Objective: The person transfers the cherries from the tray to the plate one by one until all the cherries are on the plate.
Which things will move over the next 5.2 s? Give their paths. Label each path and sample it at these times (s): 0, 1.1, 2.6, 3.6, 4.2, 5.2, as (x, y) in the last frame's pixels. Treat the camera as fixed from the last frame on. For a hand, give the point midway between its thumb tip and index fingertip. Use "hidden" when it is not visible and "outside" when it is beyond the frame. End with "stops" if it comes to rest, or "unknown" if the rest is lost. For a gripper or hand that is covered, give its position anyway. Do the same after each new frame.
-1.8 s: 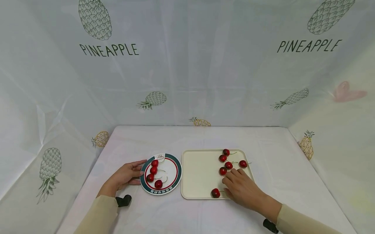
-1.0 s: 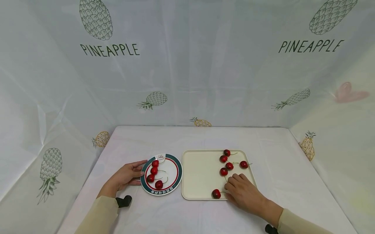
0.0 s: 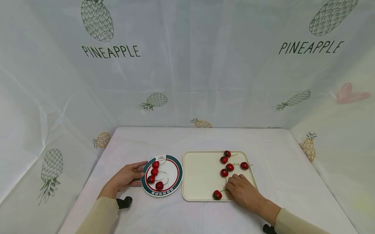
red cherry with stem: (217, 195) (205, 173) (162, 175) stops
right hand: (230, 194) (219, 177) (174, 176) (172, 179) (176, 179) (220, 181)

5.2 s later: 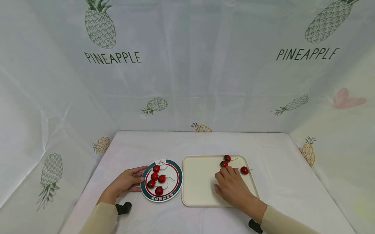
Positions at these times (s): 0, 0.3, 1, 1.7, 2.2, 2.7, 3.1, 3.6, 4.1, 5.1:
red cherry with stem: (224, 177) (224, 177) (224, 177) (219, 178) (211, 173) (197, 171) (183, 167) (170, 169) (165, 171) (165, 170)
right hand: (220, 185) (229, 191) (236, 191) (236, 186) (228, 180) (213, 176) (198, 172) (183, 173) (178, 175) (175, 174)

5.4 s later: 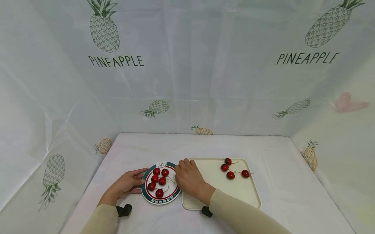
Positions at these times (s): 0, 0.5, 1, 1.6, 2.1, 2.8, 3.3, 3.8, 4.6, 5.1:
red cherry with stem: (245, 174) (245, 174) (245, 174) (245, 174) (245, 174) (245, 173) (242, 170) (234, 166) (197, 162) (174, 163)
right hand: (179, 175) (194, 173) (226, 171) (258, 175) (257, 176) (258, 177) (257, 174) (248, 171) (209, 165) (186, 166)

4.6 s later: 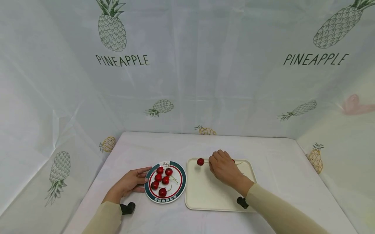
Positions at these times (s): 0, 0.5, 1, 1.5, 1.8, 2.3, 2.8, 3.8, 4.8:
red cherry with stem: (200, 162) (178, 163) (167, 163) (167, 165) stops
right hand: (213, 165) (189, 166) (177, 165) (175, 167) (176, 168) (177, 168) (187, 169) (237, 168) (247, 176)

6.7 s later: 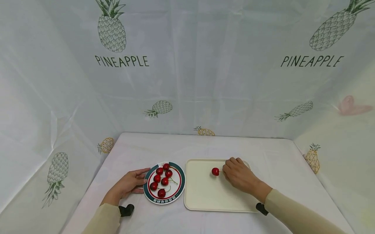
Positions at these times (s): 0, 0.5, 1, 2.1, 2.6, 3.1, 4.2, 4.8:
red cherry with stem: (215, 172) (196, 173) (174, 187) (170, 192) stops
right hand: (228, 175) (207, 175) (184, 183) (179, 187) (182, 182) (191, 177) (238, 177) (240, 176)

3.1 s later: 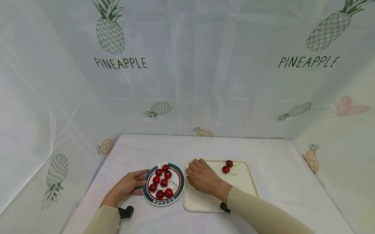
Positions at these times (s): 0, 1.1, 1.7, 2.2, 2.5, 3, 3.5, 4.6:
red cherry with stem: (226, 170) (226, 170) (226, 170) (223, 171) (217, 171) (200, 171) (175, 178) (170, 183)
right hand: (190, 178) (237, 177) (239, 177) (237, 172) (231, 171) (212, 171) (186, 177) (181, 181)

